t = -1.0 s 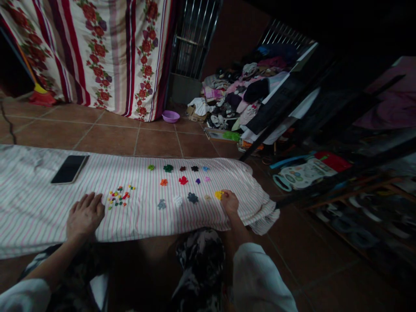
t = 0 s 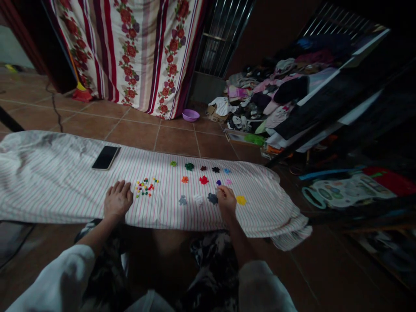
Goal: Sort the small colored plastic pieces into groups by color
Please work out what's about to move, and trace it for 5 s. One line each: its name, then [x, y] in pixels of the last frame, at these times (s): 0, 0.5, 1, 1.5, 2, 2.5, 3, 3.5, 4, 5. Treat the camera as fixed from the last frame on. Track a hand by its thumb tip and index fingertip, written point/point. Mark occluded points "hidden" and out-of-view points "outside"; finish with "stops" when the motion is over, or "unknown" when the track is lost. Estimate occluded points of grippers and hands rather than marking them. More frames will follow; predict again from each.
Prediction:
small orange plastic piece: [149, 193] [149, 193] [149, 193] [149, 192] [151, 192] [153, 191] [160, 188] [187, 180] [188, 180] hidden
right hand: [221, 192]/[217, 188] [166, 197]/[161, 196] [154, 196]/[150, 196] [151, 194]/[151, 192] [154, 194]/[153, 193] [155, 195]/[153, 192] [162, 190]/[159, 188] [187, 182]/[186, 179] [188, 183]/[186, 183] [172, 184]/[170, 184]

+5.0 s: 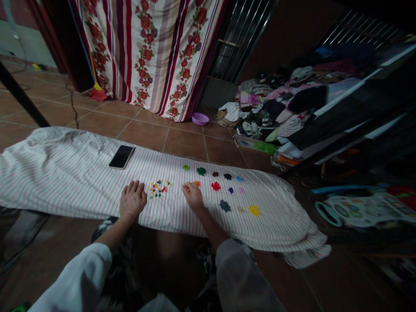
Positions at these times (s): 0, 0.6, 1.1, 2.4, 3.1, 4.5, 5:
small dark green plastic piece: [159, 195] [159, 195] [163, 194] [206, 172] [200, 168] hidden hidden
right hand: [185, 189]/[182, 188] [160, 198]/[159, 195] [165, 198]/[163, 195] [208, 174]/[205, 171] [202, 167]/[198, 167] [165, 192]/[162, 191] [157, 197]/[156, 195]

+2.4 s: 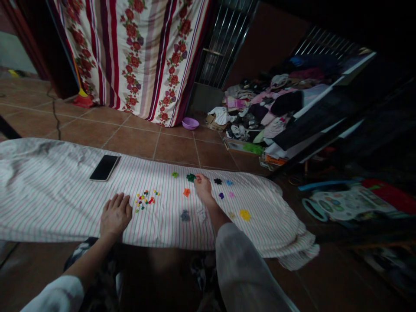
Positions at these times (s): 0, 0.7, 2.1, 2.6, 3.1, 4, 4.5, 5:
small dark green plastic piece: [142, 207] [142, 207] [142, 207] [143, 208] [147, 206] [171, 192] [192, 183] [195, 182]
right hand: [197, 181]/[194, 177] [192, 173]/[187, 173] [152, 203]/[149, 202] [144, 209]/[143, 207] [150, 209]/[146, 207] [171, 193]/[171, 191] [193, 182]/[194, 180] [195, 183]/[195, 180]

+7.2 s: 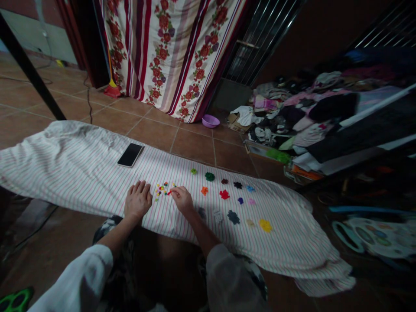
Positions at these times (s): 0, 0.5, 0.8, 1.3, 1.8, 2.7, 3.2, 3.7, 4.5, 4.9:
small red plastic piece: [169, 193] [170, 192] [169, 191] [168, 191] [176, 186] [223, 193] [226, 193] [226, 194] hidden hidden
right hand: [174, 193]/[169, 192] [173, 195]/[167, 190] [171, 194]/[165, 189] [169, 193]/[165, 190] [178, 191]/[175, 189] [226, 195]/[223, 191] [229, 195]/[225, 193] [229, 195]/[224, 192] [186, 195]/[180, 194] [166, 202]/[161, 201]

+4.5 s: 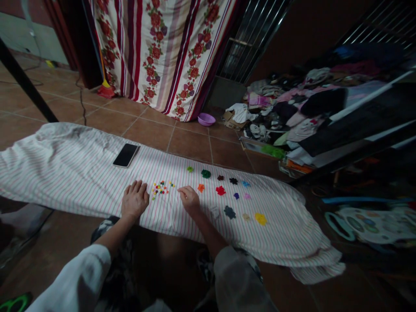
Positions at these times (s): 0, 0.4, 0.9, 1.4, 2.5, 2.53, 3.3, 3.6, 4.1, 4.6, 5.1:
small dark brown plastic piece: hidden hidden hidden hidden [157, 188] [158, 188] [187, 180] [211, 177] [224, 178] [223, 178] hidden
right hand: [183, 193]/[176, 192] [163, 200]/[158, 200] [154, 204]/[149, 202] [161, 194]/[156, 192] [157, 191]/[157, 190] [157, 190]/[157, 190] [190, 183]/[186, 180] [213, 180]/[209, 177] [227, 179]/[224, 178] [226, 179]/[223, 177] [224, 178]/[221, 176]

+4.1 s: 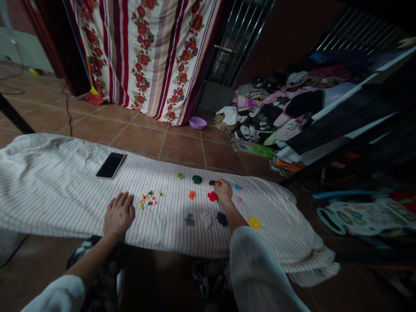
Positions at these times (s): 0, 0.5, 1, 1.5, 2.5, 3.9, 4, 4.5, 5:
small dark brown plastic piece: hidden hidden [151, 193] [151, 193] [149, 193] [159, 188] [160, 190] [175, 189] [202, 183]
right hand: [218, 184]/[215, 182] [217, 183]/[214, 182] [215, 182]/[212, 180] [191, 183]/[186, 181] [153, 192]/[148, 193] [160, 191]/[160, 190] [162, 192]/[162, 191] [176, 192]/[175, 190] [204, 186]/[201, 183]

